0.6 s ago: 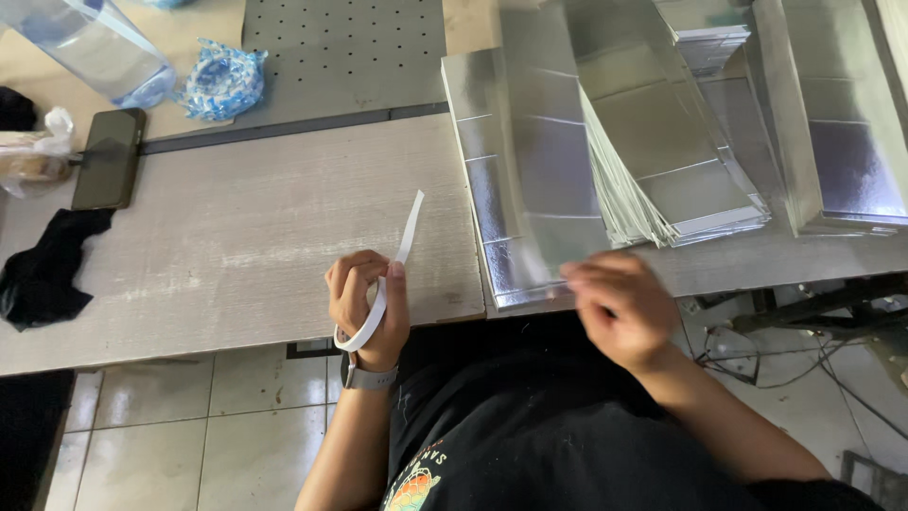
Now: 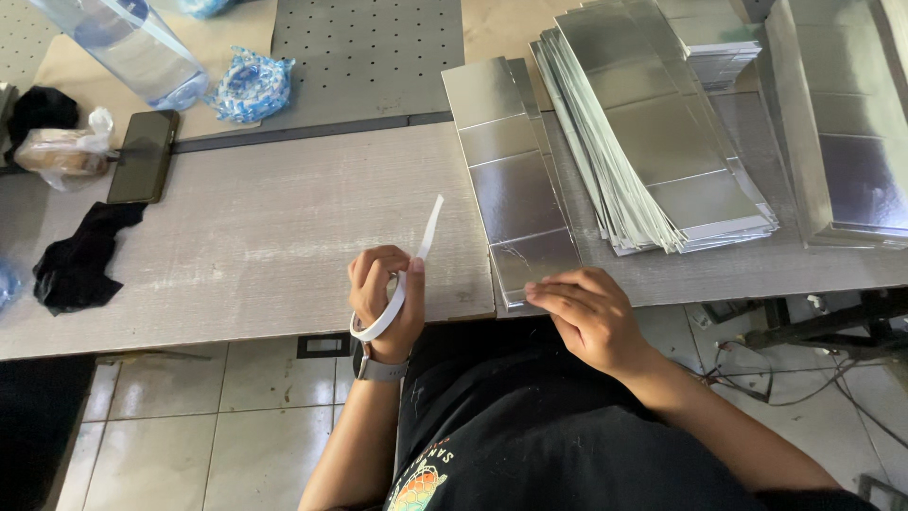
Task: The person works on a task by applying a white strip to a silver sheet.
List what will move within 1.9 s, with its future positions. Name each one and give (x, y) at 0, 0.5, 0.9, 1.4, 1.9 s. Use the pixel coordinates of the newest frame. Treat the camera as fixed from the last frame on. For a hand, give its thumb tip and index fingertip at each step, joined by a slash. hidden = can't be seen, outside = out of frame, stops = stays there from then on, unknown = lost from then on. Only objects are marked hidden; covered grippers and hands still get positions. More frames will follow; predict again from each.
white tape strip: (400, 291) (480, 324) (491, 312) stops
left hand: (416, 256)/(411, 272) (501, 319)/(483, 322) (528, 296)/(500, 309) (522, 291)/(502, 309) (521, 291)/(502, 310)
right hand: (542, 297)/(527, 301) (598, 265)/(571, 250) (586, 270)/(597, 278) (573, 273)/(587, 283) (570, 275)/(585, 282)

